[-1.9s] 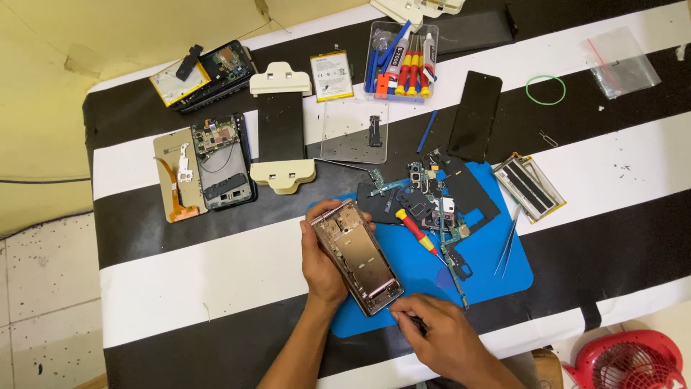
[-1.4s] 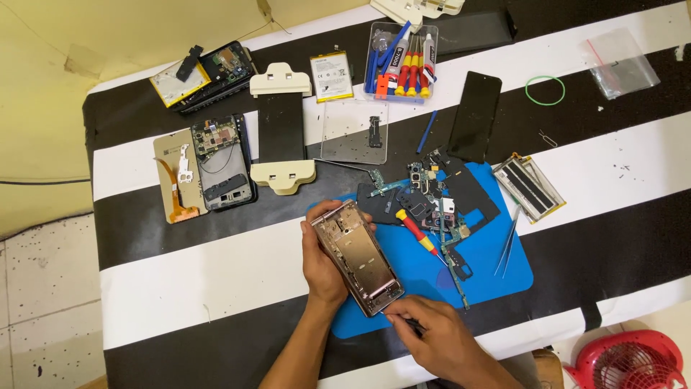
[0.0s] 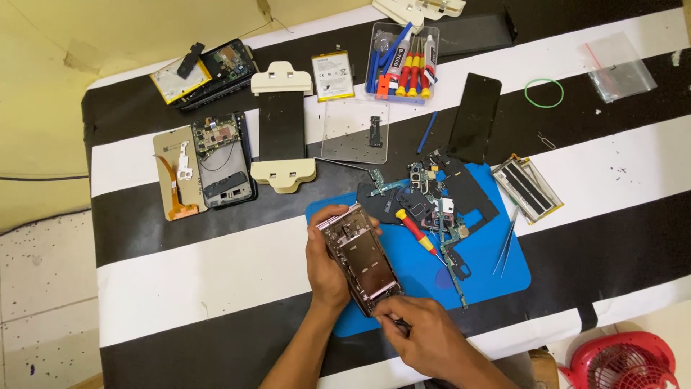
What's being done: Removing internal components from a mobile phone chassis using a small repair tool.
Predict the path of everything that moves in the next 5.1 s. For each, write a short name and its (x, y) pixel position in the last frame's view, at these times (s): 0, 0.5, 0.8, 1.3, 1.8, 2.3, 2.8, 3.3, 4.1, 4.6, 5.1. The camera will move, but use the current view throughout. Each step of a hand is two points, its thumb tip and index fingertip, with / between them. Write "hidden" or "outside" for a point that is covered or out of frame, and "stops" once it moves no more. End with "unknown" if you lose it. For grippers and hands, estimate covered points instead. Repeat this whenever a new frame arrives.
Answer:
rose-gold phone chassis: (358, 259) (359, 258) (357, 258) (359, 259) (360, 259) (359, 257) (359, 258) (345, 249) stops
thin metal repair tool with dark handle: (395, 321) (394, 320) (403, 317) (391, 316) (400, 310) (409, 305) (417, 299) (414, 274) (405, 280) stops
left hand: (313, 231)/(347, 212) (310, 227)/(343, 211) (307, 225)/(342, 210) (307, 223)/(341, 209) (305, 221)/(340, 208) (307, 217)/(341, 206) (306, 217)/(341, 206) (285, 224)/(319, 203) (291, 223)/(324, 200) stops
right hand: (382, 322)/(376, 320) (378, 317)/(372, 314) (386, 315)/(379, 311) (388, 324)/(376, 310) (378, 324)/(373, 317) (379, 331)/(374, 323) (403, 297)/(404, 296) (410, 281)/(395, 258) (417, 283)/(403, 278) (417, 275)/(402, 274) (419, 274)/(401, 279)

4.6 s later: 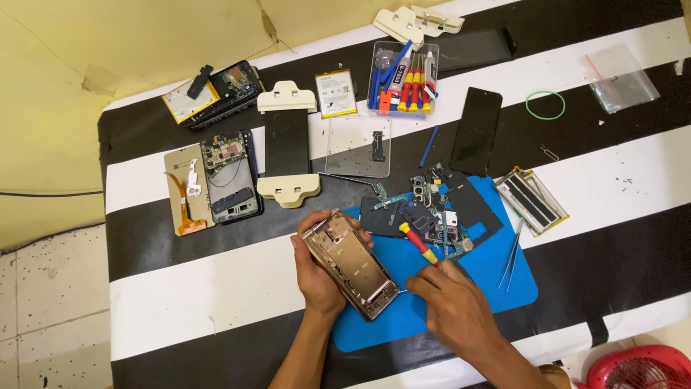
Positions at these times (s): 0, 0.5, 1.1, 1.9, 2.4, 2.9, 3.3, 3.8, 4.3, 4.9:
thin metal repair tool with dark handle: (408, 291) (406, 290) (406, 292) (412, 288) (410, 298) (411, 299) (411, 298) (408, 302) (408, 303) (404, 308)
left hand: (295, 237)/(329, 217) (295, 237)/(328, 217) (298, 239)/(328, 218) (305, 239)/(336, 220) (307, 236)/(338, 220) (307, 238)/(339, 220) stops
right hand: (422, 287)/(406, 286) (423, 286)/(405, 292) (427, 288)/(407, 292) (435, 286)/(415, 288) (430, 294)/(409, 298) (432, 295)/(411, 298) (432, 293)/(412, 300) (433, 303)/(411, 303) (432, 298)/(412, 305) (422, 303)/(404, 309)

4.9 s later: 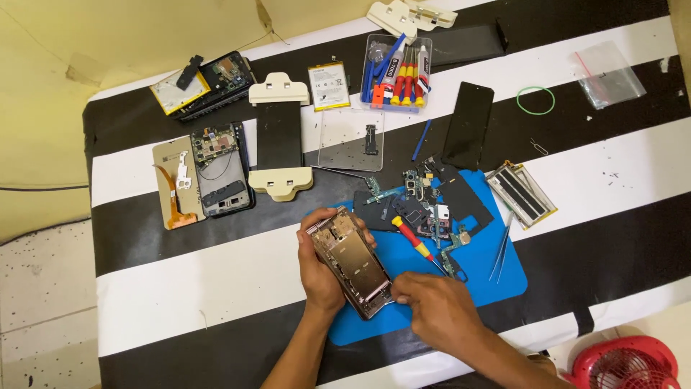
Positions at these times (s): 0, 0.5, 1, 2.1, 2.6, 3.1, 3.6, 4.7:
rose-gold phone chassis: (351, 264) (352, 265) (353, 264) (346, 252) (331, 235) (328, 240) (329, 236) (327, 228)
thin metal repair tool with dark handle: (397, 300) (404, 295) (411, 290) (426, 291) (421, 291) (397, 277) (378, 254) (383, 254)
left hand: (302, 234)/(334, 215) (303, 231)/(335, 213) (302, 231)/(335, 213) (316, 272)/(340, 233) (309, 249)/(323, 191) (321, 255)/(344, 200) (332, 252)/(353, 203) (314, 237)/(348, 194)
right hand: (415, 296)/(398, 302) (418, 289)/(407, 297) (430, 287)/(415, 294) (423, 290)/(417, 285) (417, 292)/(413, 285) (401, 277)/(391, 269) (375, 257)/(373, 250) (383, 257)/(376, 250)

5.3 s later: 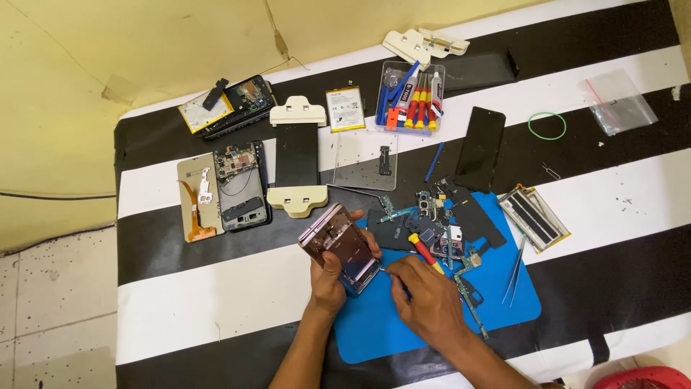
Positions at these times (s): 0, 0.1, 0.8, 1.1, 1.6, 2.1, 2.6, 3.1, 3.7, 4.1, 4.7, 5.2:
thin metal repair tool with dark handle: (394, 278) (396, 276) (397, 275) (395, 276) (399, 272) (396, 275) (392, 278) (385, 286) (379, 294) (377, 299) stops
left hand: (330, 254)/(361, 213) (330, 254)/(361, 213) (328, 249)/(358, 211) (324, 245)/(353, 210) (317, 238)/(350, 206) (318, 224)/(352, 201) (320, 225)/(354, 203) (322, 228)/(355, 204) (323, 227)/(357, 204) (322, 231)/(356, 206) (316, 239)/(357, 208) (294, 245)/(345, 198)
right hand: (392, 277)/(388, 270) (395, 276)/(391, 268) (396, 275)/(392, 267) (394, 277)/(390, 268) (397, 274)/(394, 265) (395, 276)/(389, 268) (387, 277)/(383, 271) (381, 285)/(377, 279) (376, 293)/(369, 288) (371, 298)/(364, 292) stops

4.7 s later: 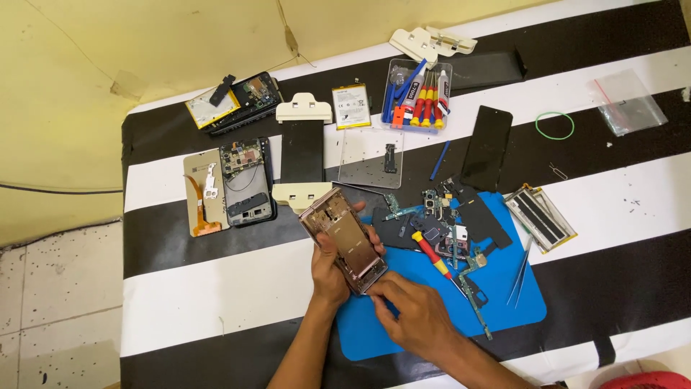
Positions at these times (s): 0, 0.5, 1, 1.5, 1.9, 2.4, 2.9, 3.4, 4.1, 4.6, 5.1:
rose-gold phone chassis: (344, 240) (344, 240) (342, 238) (343, 238) (345, 237) (348, 241) (351, 245) (353, 249) (359, 247) (360, 250) (364, 252)
thin metal repair tool with dark handle: (379, 298) (376, 298) (360, 278) (352, 272) (355, 258) (349, 243) (347, 227) (356, 220) (407, 218) (390, 213) (394, 210)
left hand: (320, 236)/(362, 206) (298, 241)/(349, 195) (298, 241)/(363, 207) (300, 240)/(366, 208) (303, 240)/(364, 209) (313, 237)/(368, 213) (317, 239)/(359, 216) (319, 239)/(366, 218) (317, 231)/(385, 215) (325, 238)/(372, 220) (331, 237)/(387, 231)
right hand: (372, 298)/(369, 293) (371, 298)/(366, 294) (354, 280)/(352, 270) (349, 277)/(354, 274) (354, 263)/(355, 255) (348, 246)/(348, 240) (346, 228)/(347, 224) (356, 224)/(356, 217) (407, 223)/(404, 218) (391, 218)/(388, 212) (392, 213)/(392, 209)

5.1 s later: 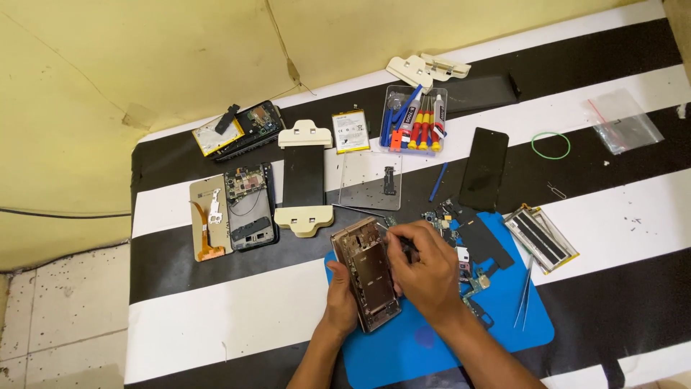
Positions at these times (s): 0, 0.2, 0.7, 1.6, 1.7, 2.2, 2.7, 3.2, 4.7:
thin metal repair tool with dark handle: (393, 233) (395, 233) (399, 233) (390, 243) (391, 243) (395, 266) (399, 280) (409, 305) (409, 307)
left hand: (332, 260)/(388, 253) (336, 263)/(387, 250) (334, 261)/(398, 259) (340, 261)/(391, 257) (339, 261)/(388, 244) (343, 259)/(388, 238) (343, 257)/(383, 244) stops
right hand: (392, 237)/(392, 232) (393, 237)/(393, 232) (398, 236)/(396, 236) (405, 246)/(390, 240) (406, 250)/(391, 245) (412, 268)/(393, 257) (412, 282)/(400, 276) (419, 306)/(408, 300) (414, 315)/(407, 309)

